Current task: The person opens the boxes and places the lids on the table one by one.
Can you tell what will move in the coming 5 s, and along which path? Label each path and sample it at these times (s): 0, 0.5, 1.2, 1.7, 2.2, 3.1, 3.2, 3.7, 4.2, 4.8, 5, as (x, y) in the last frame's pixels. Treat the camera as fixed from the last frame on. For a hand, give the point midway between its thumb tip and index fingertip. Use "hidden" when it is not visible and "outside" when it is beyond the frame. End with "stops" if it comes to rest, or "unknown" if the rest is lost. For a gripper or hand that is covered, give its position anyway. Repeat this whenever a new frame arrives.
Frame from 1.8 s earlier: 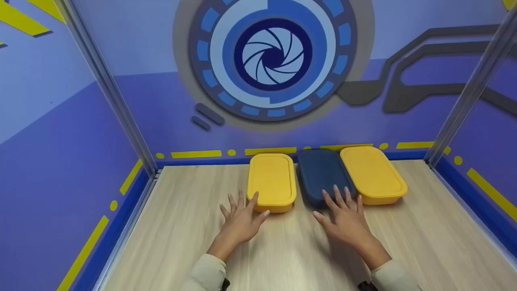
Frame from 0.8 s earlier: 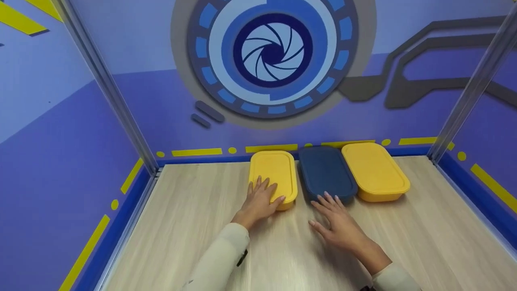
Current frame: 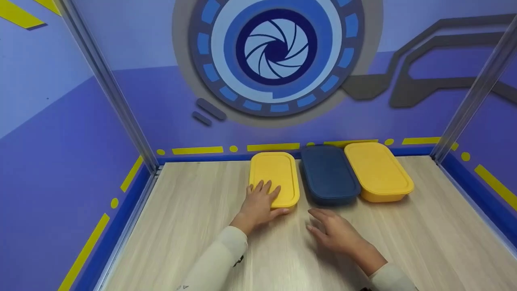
yellow plastic lid: (275, 179) (272, 191) stops
yellow plastic box: (275, 188) (272, 199) (272, 201) hidden hidden hidden hidden hidden hidden hidden hidden
left hand: (287, 200) (285, 214) unknown
right hand: (310, 221) (302, 220) (291, 214) (289, 215) stops

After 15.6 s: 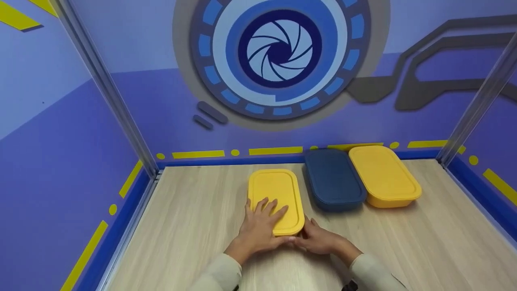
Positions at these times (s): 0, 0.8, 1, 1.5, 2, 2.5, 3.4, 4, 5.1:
yellow plastic lid: (276, 201) (275, 200) (276, 200) (276, 198) (276, 197) (276, 194) (262, 183) (236, 181) (211, 189)
left hand: (294, 223) (294, 220) (294, 220) (293, 217) (296, 217) (295, 213) (270, 205) (236, 198) (204, 201)

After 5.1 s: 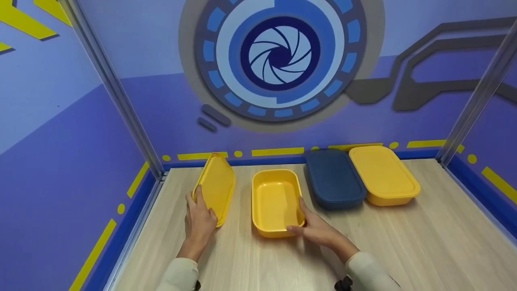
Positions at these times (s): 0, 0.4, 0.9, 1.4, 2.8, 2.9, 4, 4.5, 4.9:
yellow plastic lid: (215, 188) (207, 193) (201, 200) (201, 199) (183, 191) stops
yellow plastic box: (278, 203) (278, 203) (277, 203) (277, 203) (277, 203) (278, 202) (278, 202) (275, 202) (265, 203)
left hand: (208, 199) (200, 209) (196, 221) (197, 225) (179, 218) (180, 214) (261, 229) (253, 226) (239, 223)
right hand: (296, 213) (296, 213) (296, 212) (296, 212) (296, 212) (296, 212) (318, 219) (327, 218) (332, 222)

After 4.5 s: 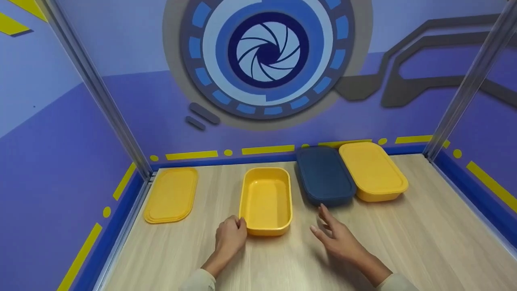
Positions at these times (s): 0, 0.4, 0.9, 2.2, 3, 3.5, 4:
yellow plastic box: (266, 201) (255, 202) (221, 194) (211, 191) stops
dark blue lidded box: (326, 175) (326, 175) (326, 175) (326, 175) (326, 178) (322, 194) (324, 211)
left hand: (244, 226) (230, 223) (201, 219) (226, 233) (240, 237) (242, 233) (249, 231)
right hand: (317, 216) (322, 219) (326, 218) (340, 204) (329, 196) (326, 218) (326, 241)

